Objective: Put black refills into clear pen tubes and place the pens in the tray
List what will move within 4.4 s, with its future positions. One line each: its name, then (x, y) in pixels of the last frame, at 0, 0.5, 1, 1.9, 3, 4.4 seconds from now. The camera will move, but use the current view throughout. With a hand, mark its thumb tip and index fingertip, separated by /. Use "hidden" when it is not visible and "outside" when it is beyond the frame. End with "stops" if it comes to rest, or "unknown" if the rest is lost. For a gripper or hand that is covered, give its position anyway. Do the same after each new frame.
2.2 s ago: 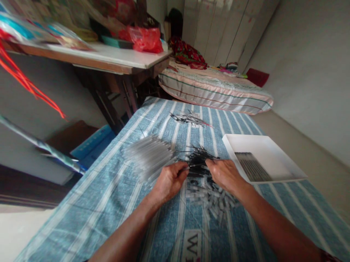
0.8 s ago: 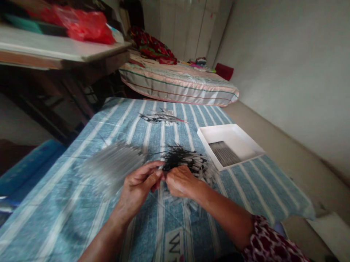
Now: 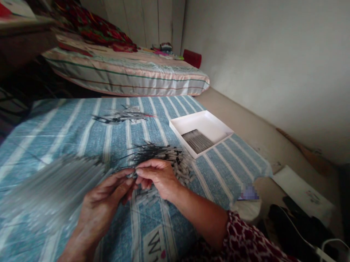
clear pen tube: (127, 180) (127, 178) (127, 180) (129, 194) stops
left hand: (135, 180)/(134, 173) (135, 180)/(133, 175) (135, 179)/(135, 175) (141, 192)/(143, 195) (141, 194)/(142, 194) (136, 193)/(143, 194)
right hand: (137, 170)/(136, 171) (135, 169)/(135, 170) (137, 170)/(137, 171) (143, 187)/(144, 188) (139, 185)/(150, 193) (136, 184)/(149, 190)

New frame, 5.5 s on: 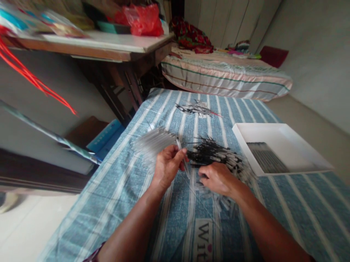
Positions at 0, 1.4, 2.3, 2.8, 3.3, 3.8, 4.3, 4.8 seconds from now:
clear pen tube: (183, 158) (187, 160) (266, 143) (264, 151) hidden hidden hidden hidden
translucent pen cap: (202, 177) (198, 177) (273, 152) hidden hidden hidden hidden hidden
left hand: (188, 149)/(184, 156) (192, 153)/(190, 159) (190, 155)/(186, 153) (188, 155)/(185, 155) (182, 162)/(181, 163) (183, 164)/(182, 164) (185, 162)/(184, 164) (192, 164)/(191, 166)
right hand: (202, 180)/(202, 183) (199, 178)/(198, 183) (271, 152)/(269, 154) (257, 158)/(257, 165) unknown

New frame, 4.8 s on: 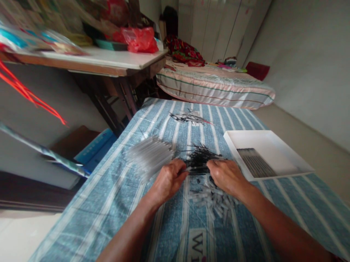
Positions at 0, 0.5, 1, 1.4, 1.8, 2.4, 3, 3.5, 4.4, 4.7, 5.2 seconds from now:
clear pen tube: (180, 170) (184, 175) (179, 168) (183, 169) (190, 173) (190, 174) (192, 177) (193, 177) (193, 178) (194, 178) (194, 175)
left hand: (186, 172)/(185, 175) (192, 178)/(191, 183) (187, 164)/(185, 166) (192, 168)/(189, 169) (198, 176)/(194, 176) (198, 177)/(195, 178) (198, 179)/(196, 183) (199, 181)/(197, 184) (199, 182)/(196, 184) (199, 182)/(197, 185) (198, 179)/(198, 181)
right hand: (215, 169)/(212, 171) (212, 170)/(210, 174) (200, 180)/(202, 182) (199, 176)/(197, 179) (202, 169)/(199, 167) (201, 169)/(199, 169) (201, 174)/(199, 176) (200, 173)/(204, 181) (200, 175)/(205, 182) (201, 175)/(207, 184) (201, 172)/(205, 179)

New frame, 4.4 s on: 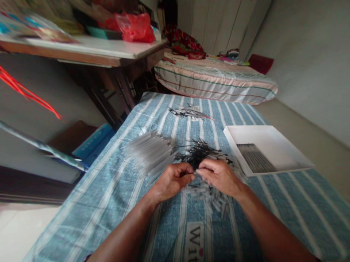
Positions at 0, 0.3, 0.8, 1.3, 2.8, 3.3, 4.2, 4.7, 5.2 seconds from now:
clear pen tube: (190, 174) (191, 174) (191, 171) (192, 170) (174, 163) (171, 160) (180, 163) (179, 162) (203, 154)
translucent pen cap: hidden hidden hidden hidden hidden (193, 178) (194, 173) (192, 170) (211, 160)
left hand: (196, 177)/(193, 180) (197, 178)/(194, 181) (196, 175)/(196, 176) (194, 174)/(192, 178) (178, 155)/(173, 157) (173, 152)/(170, 153) (177, 155)/(178, 160) (178, 156)/(177, 161) (186, 163)/(184, 168)
right hand: (198, 170)/(202, 177) (199, 171)/(205, 179) (198, 167)/(203, 175) (199, 164)/(204, 174) (188, 191)/(188, 194) (196, 182)/(197, 181) (195, 179)/(192, 177) (194, 174)/(191, 175) (212, 161)/(209, 163)

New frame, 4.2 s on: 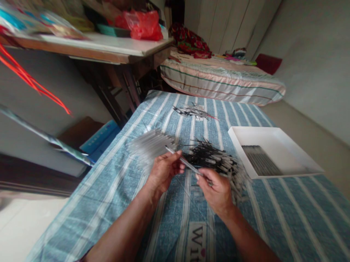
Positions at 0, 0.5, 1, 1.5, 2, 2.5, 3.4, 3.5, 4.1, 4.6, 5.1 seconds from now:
clear pen tube: (184, 161) (184, 161) (208, 153) (253, 152) (256, 156) hidden hidden hidden hidden hidden hidden
black pen refill: hidden hidden hidden hidden hidden hidden hidden hidden (194, 168) (200, 160) (201, 161)
translucent pen cap: (198, 172) (196, 169) (216, 160) hidden hidden hidden hidden hidden hidden hidden hidden
left hand: (182, 153)/(182, 159) (183, 154)/(182, 159) (190, 162)/(188, 166) (180, 167)/(177, 167) (182, 165)/(179, 167) (193, 164)/(189, 168) (191, 162)/(192, 160) (191, 161)/(192, 160) (186, 158)/(187, 157) (189, 162)/(190, 161) (194, 168)/(195, 168)
right hand: (199, 178)/(196, 176) (199, 174)/(195, 174) (217, 161)/(214, 163) (259, 161)/(258, 162) (254, 159)/(252, 161) (247, 162)/(245, 165) (214, 177)/(214, 179) (214, 173)/(213, 174) (204, 173)/(203, 174) (213, 162)/(210, 162) (214, 161)/(209, 161)

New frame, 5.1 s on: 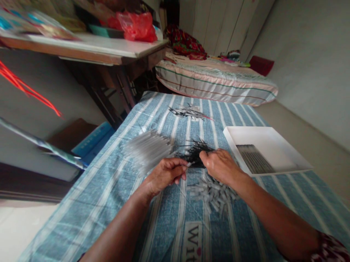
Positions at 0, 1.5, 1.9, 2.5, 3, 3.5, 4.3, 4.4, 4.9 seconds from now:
clear pen tube: (181, 167) (181, 165) (187, 169) (188, 172) (188, 170) (188, 171) (191, 174) stops
left hand: (189, 169)/(190, 168) (187, 162)/(190, 157) (192, 170)/(196, 161) (194, 174)/(199, 167) (193, 174)/(199, 167) (194, 174)/(199, 170) (197, 178)/(203, 172) stops
right hand: (209, 161)/(204, 161) (205, 185)/(207, 189) (204, 186)/(206, 188) (207, 177)/(205, 179) (208, 172)/(206, 174) (214, 174)/(215, 178) (209, 177)/(206, 176) (208, 178)/(206, 175) (205, 179)/(204, 176)

